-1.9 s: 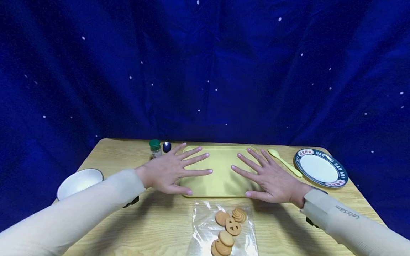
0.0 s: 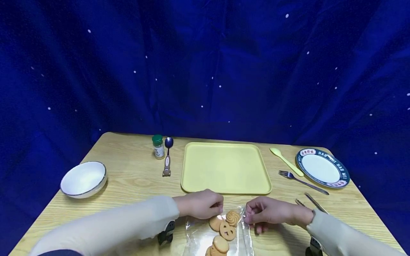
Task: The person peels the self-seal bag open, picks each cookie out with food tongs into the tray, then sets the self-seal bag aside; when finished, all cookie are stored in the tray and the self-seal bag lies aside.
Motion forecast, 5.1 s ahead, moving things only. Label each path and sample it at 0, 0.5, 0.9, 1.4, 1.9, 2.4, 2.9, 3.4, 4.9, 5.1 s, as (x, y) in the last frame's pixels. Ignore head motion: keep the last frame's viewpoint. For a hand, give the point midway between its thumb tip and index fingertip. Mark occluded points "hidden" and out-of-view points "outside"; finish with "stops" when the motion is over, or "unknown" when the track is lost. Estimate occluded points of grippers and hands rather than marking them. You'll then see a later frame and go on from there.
right hand: (247, 217) (242, 204) (240, 203) (247, 200) (248, 215) (251, 223) (254, 230) (255, 238) (247, 222) (246, 222)

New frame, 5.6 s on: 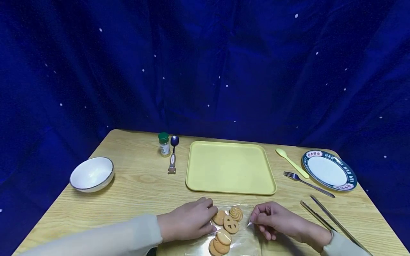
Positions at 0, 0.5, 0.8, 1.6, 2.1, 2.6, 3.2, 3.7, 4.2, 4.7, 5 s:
clear self-seal plastic bag: (224, 232) (225, 232) (225, 231) (230, 221) (231, 224) (230, 225) (231, 224) stops
metal food tongs: (334, 225) (334, 225) (334, 225) (334, 225) (334, 225) (334, 225) (322, 216) (299, 218) (284, 215) (292, 216) (310, 213)
swirl butter cookie: (236, 214) (236, 214) (236, 214) (239, 210) (239, 210) (239, 210) (239, 210) (239, 210) (239, 210) (245, 210) (263, 206)
round golden-brown cookie: (221, 245) (221, 245) (221, 245) (224, 235) stops
round golden-brown cookie: (215, 248) (215, 248) (215, 248) (219, 237) stops
left hand: (215, 218) (211, 217) (210, 213) (214, 201) (214, 206) (215, 207) (216, 205) (217, 206) (218, 205) (215, 204) (214, 203)
right hand: (251, 217) (251, 217) (252, 215) (253, 201) (270, 204) (331, 226) (320, 217) (296, 218) (279, 215) (287, 216) (308, 211)

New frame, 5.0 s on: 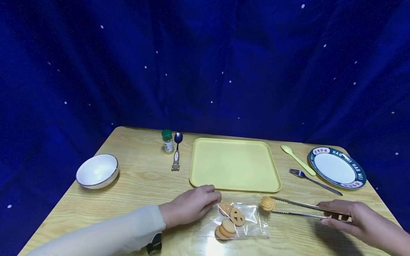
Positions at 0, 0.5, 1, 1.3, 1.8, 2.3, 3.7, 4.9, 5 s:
metal food tongs: (315, 212) (287, 169) (239, 152) (235, 152) (251, 153) (314, 187) (289, 214) (264, 149) (262, 148)
swirl butter cookie: (267, 204) (247, 160) (210, 147) (207, 148) stops
pretzel-shaped cookie: (238, 217) (238, 217) (238, 217) (238, 217) (238, 217) (238, 217) (243, 212) (233, 145) (232, 144)
right hand: (313, 210) (284, 171) (240, 154) (235, 154) (252, 155) (312, 188) (290, 214) (264, 153) (262, 151)

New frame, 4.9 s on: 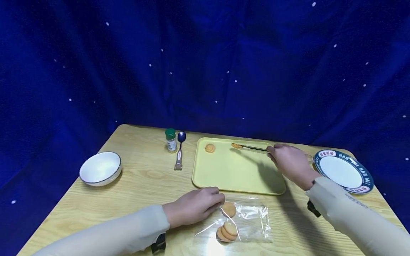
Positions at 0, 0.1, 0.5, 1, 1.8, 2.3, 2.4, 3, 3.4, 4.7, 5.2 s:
metal food tongs: (269, 151) (267, 149) (266, 153) (272, 156) (307, 220) (277, 210) (274, 209) (290, 207) (322, 190) (287, 164) (294, 161)
round golden-brown cookie: (229, 210) (229, 210) (229, 210) (229, 210) (229, 210) (229, 210) (228, 208) (242, 203) (271, 177) (255, 153) (255, 153)
right hand: (268, 155) (266, 153) (263, 155) (272, 158) (311, 220) (280, 211) (278, 210) (293, 207) (319, 191) (285, 165) (289, 166)

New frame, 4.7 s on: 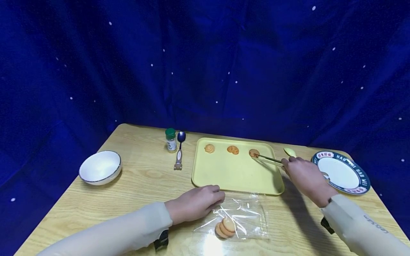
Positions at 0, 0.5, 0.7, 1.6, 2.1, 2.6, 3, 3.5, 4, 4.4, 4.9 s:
metal food tongs: (286, 164) (293, 161) (303, 171) (295, 218) (273, 222) (273, 222) (279, 220) (313, 207) (268, 173) (243, 172) (243, 171)
round pale cookie: (229, 225) (229, 225) (229, 225) (229, 225) (229, 225) (231, 225) (236, 221) (264, 197) (231, 163) (209, 166) (210, 167)
right hand: (284, 166) (288, 166) (302, 174) (296, 217) (275, 220) (272, 220) (281, 219) (311, 204) (268, 174) (242, 173) (242, 171)

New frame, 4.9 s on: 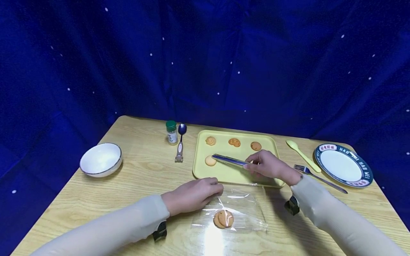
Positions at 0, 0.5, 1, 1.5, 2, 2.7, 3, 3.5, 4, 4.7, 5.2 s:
metal food tongs: (245, 165) (272, 163) (318, 200) (284, 214) (267, 212) (304, 204) (322, 178) (273, 166) (276, 165) (300, 204) (267, 208)
round golden-brown cookie: (226, 218) (226, 218) (226, 218) (226, 218) (224, 215) (256, 199) (274, 168) (238, 162) stops
right hand: (243, 165) (271, 166) (317, 199) (282, 211) (264, 209) (302, 202) (317, 180) (272, 166) (276, 165) (303, 202) (270, 206)

